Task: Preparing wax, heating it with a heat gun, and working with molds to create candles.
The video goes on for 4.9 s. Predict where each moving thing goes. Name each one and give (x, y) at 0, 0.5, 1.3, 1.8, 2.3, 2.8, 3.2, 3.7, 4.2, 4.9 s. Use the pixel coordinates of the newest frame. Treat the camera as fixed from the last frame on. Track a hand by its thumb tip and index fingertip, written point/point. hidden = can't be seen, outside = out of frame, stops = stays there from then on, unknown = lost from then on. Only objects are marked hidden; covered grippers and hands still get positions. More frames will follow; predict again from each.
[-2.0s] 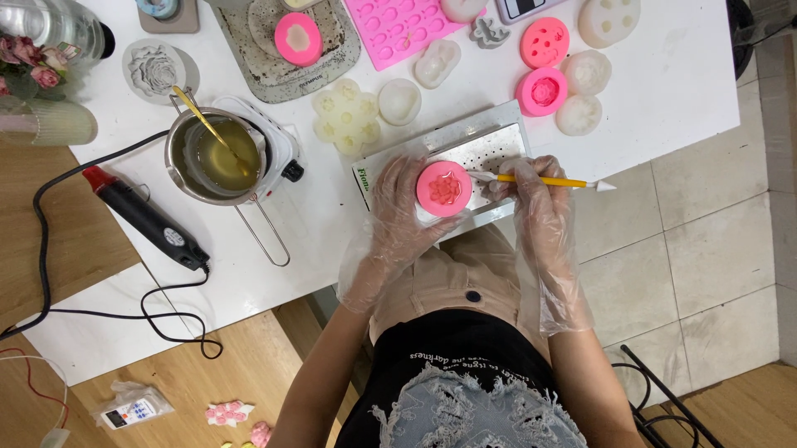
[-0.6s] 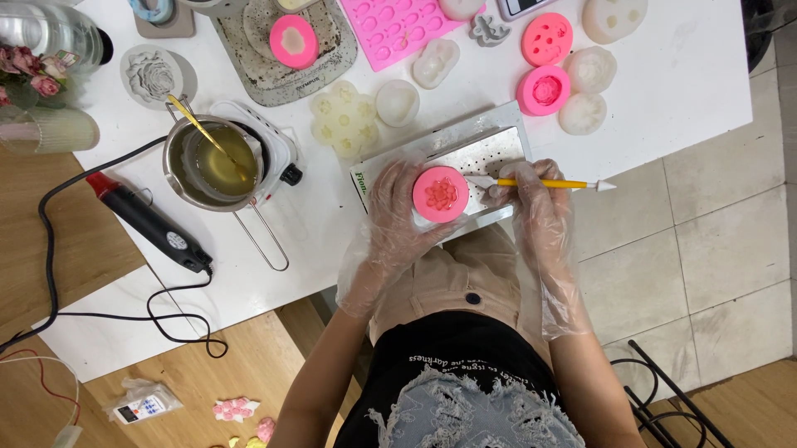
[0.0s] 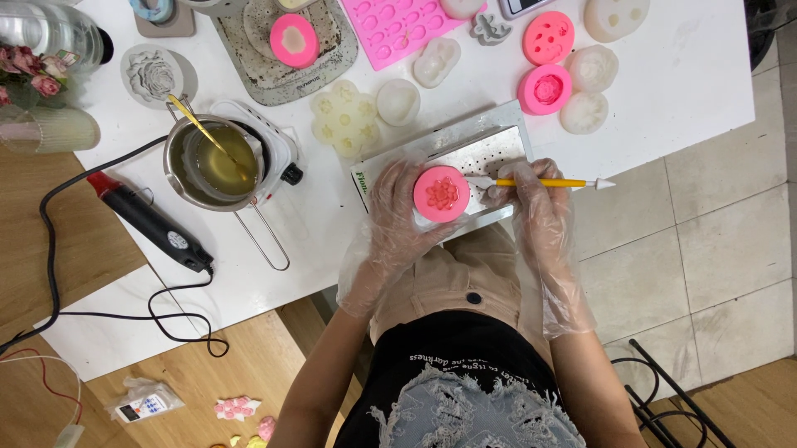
yellow sculpting tool with white tips: (543, 183) (541, 182) (538, 181) (540, 181) (537, 180) (537, 179) (534, 179) (533, 180) (540, 193) (541, 222)
left hand: (460, 220)/(415, 163) (459, 217)/(414, 163) (460, 217)/(415, 162) (460, 217)/(417, 161) (461, 217)/(418, 162) (463, 217)/(419, 162) (462, 218)/(419, 163) (459, 219)/(416, 165) (452, 221)/(408, 166) (446, 226)/(404, 170)
right hand: (525, 170)/(522, 179) (523, 170)/(519, 176) (521, 168)/(514, 178) (523, 170)/(519, 178) (520, 167)/(512, 176) (520, 168)/(517, 176) (518, 168)/(513, 175) (516, 168)/(510, 176) (532, 179)/(523, 183) (533, 204)/(523, 205)

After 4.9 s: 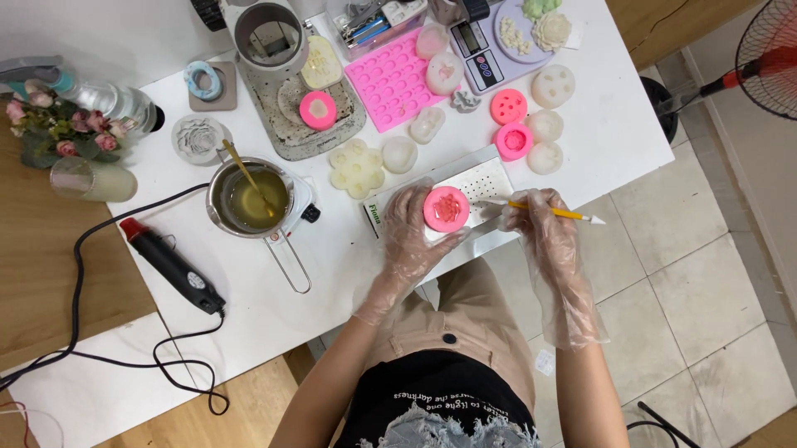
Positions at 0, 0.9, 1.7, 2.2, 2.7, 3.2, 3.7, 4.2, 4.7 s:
yellow sculpting tool with white tips: (545, 209) (532, 167) (534, 179) stops
left hand: (464, 234)/(426, 184) (487, 220)/(432, 173) (487, 217)/(431, 170) stops
right hand: (536, 194)/(527, 200) (518, 168)/(528, 168) (517, 183)/(527, 181) (512, 180)/(523, 180) stops

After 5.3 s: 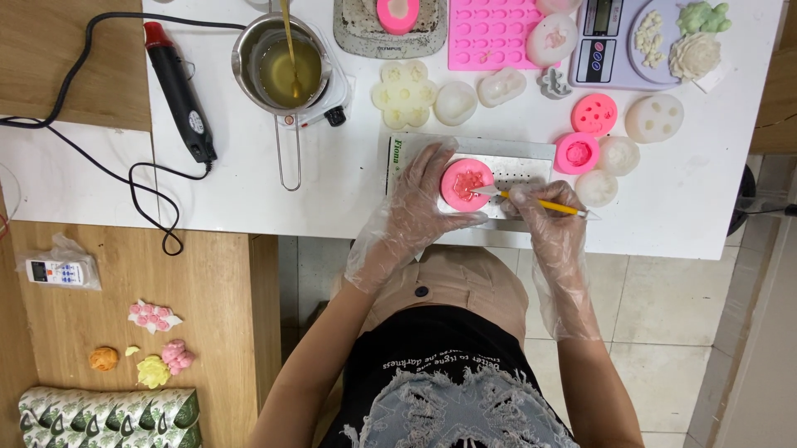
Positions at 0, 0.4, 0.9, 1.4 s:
yellow sculpting tool with white tips: (534, 202) (535, 198) (557, 205) (494, 182)
left hand: (479, 223)/(449, 146) (478, 224)/(450, 146) (469, 238)/(440, 154) (262, 190)/(269, 167)
right hand: (519, 193)/(536, 201) (518, 193)/(533, 196) (548, 191)/(542, 197) (491, 157)/(480, 172)

